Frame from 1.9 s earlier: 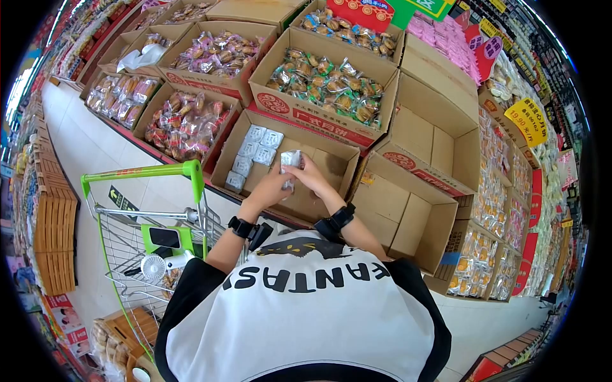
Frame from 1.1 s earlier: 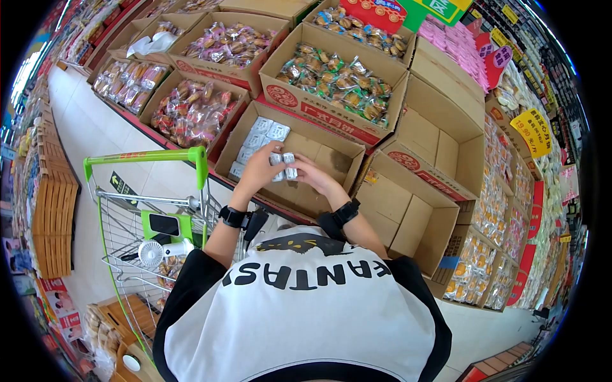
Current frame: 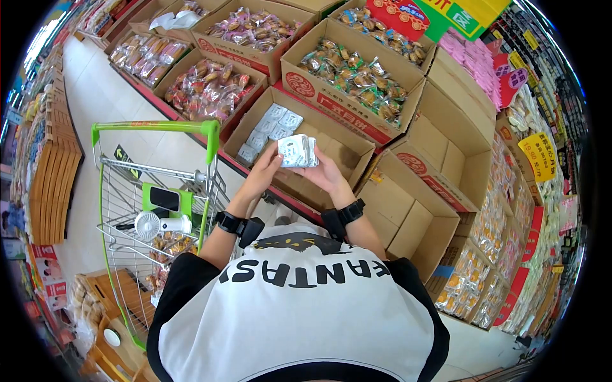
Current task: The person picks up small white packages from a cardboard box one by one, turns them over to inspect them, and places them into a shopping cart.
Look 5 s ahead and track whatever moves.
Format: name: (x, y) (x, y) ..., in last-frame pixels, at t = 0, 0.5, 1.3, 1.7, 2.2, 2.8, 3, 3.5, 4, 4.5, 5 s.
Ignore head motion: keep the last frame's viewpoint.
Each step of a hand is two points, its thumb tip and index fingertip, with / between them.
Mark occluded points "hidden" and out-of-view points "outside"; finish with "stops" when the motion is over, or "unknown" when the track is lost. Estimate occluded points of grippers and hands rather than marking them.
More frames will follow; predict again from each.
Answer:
bunch of small white packages: (297, 151) (271, 167) (243, 225) (216, 241) (176, 294) (179, 325) (181, 329) (157, 342) hidden hidden hidden
left hand: (281, 153)/(285, 139) (252, 173)/(254, 160) (234, 235)/(224, 221) (212, 253)/(199, 236) (172, 304)/(168, 291) (176, 334)/(180, 330) (180, 338)/(184, 334) (164, 347)/(162, 343) (177, 325)/(177, 319) (178, 304)/(179, 299) (180, 272)/(179, 265)

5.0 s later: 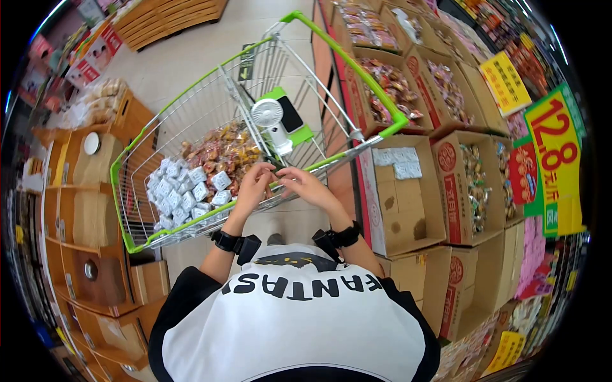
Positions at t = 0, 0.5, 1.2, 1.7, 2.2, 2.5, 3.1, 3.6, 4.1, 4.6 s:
left hand: (269, 171)/(273, 166) (347, 179)/(351, 175) (401, 202)/(402, 204) (408, 195)/(408, 192) (409, 183)/(415, 171) (410, 181)/(417, 174) (403, 180)/(409, 179) (402, 179)/(408, 179) (405, 177)/(411, 173) (406, 171)/(410, 169)
right hand: (283, 180)/(278, 173) (369, 183)/(362, 176) (419, 198)/(412, 194) (425, 203)/(420, 199) (424, 202)/(419, 200) (424, 202)/(420, 200) (421, 202)/(416, 200) (420, 202)/(416, 200) (420, 204)/(416, 202) (423, 207)/(419, 208)

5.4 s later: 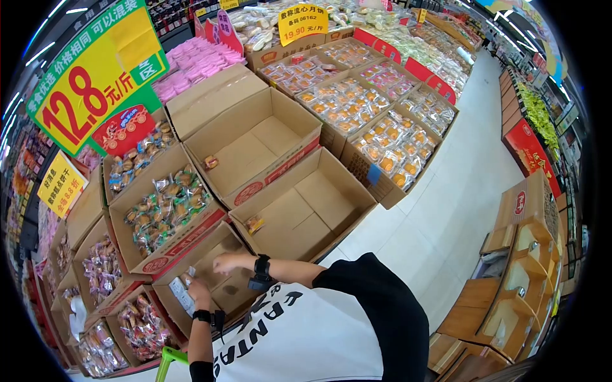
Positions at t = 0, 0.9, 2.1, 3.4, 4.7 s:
bunch of small white packages: (188, 277) (218, 247) (230, 247) (216, 278) (214, 326)
left hand: (199, 281)/(195, 278) (235, 263)/(225, 250) (230, 261)/(216, 251) (207, 287)/(206, 277) (208, 347)/(202, 343)
right hand: (213, 268)/(216, 269) (215, 255)/(226, 246) (229, 245)/(238, 225) (214, 279)/(209, 275) (199, 313)/(201, 325)

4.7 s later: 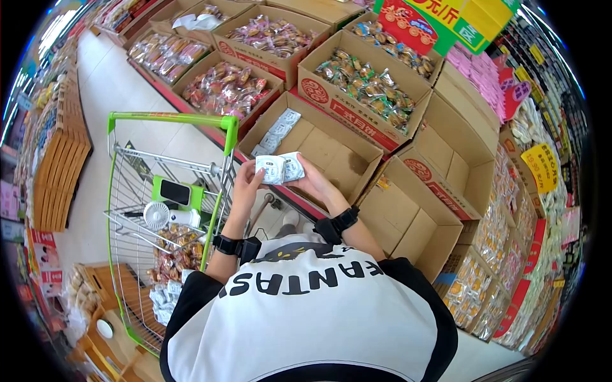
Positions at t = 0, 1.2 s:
bunch of small white packages: (279, 168) (269, 225)
left hand: (261, 168)/(261, 160) (273, 241)/(257, 225)
right hand: (300, 152)/(282, 156) (278, 234)/(257, 210)

